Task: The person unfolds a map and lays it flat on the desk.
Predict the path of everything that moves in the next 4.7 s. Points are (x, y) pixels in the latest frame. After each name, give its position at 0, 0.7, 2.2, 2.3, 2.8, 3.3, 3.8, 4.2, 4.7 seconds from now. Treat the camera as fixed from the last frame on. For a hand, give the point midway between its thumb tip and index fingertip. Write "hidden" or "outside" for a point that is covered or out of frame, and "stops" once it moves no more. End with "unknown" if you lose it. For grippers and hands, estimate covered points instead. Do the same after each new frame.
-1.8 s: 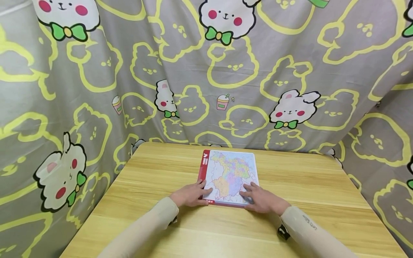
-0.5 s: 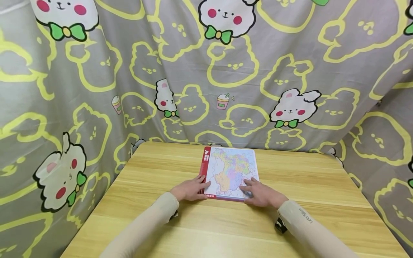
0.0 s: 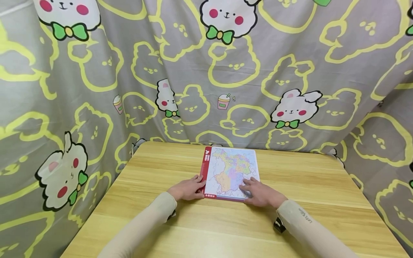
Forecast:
folding map with red edge: (230, 173) (230, 171) (231, 171) (231, 171) (231, 171) (230, 171) (230, 170) (232, 169) (234, 166)
right hand: (242, 195) (221, 192) (213, 194) (213, 194) (213, 194) (214, 192) (216, 190) (218, 185) (224, 181)

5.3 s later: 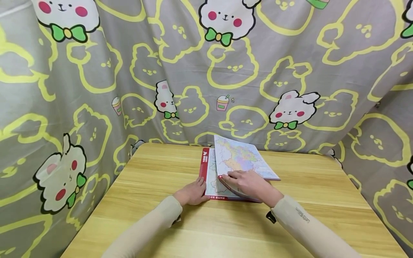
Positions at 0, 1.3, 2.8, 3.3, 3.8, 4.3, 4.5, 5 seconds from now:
folding map with red edge: (236, 166) (240, 164) (244, 162) (246, 163) (246, 163) (246, 164) stops
left hand: (208, 191) (205, 192) (193, 191) (190, 191) (184, 190) (178, 189) (176, 189) (171, 188)
right hand: (229, 181) (245, 173) (268, 170) (274, 171) (279, 173) (283, 176) (284, 177) (286, 183)

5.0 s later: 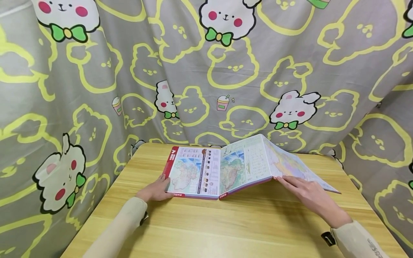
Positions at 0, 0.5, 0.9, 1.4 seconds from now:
right hand: (287, 183) (286, 190) (284, 195) (277, 199)

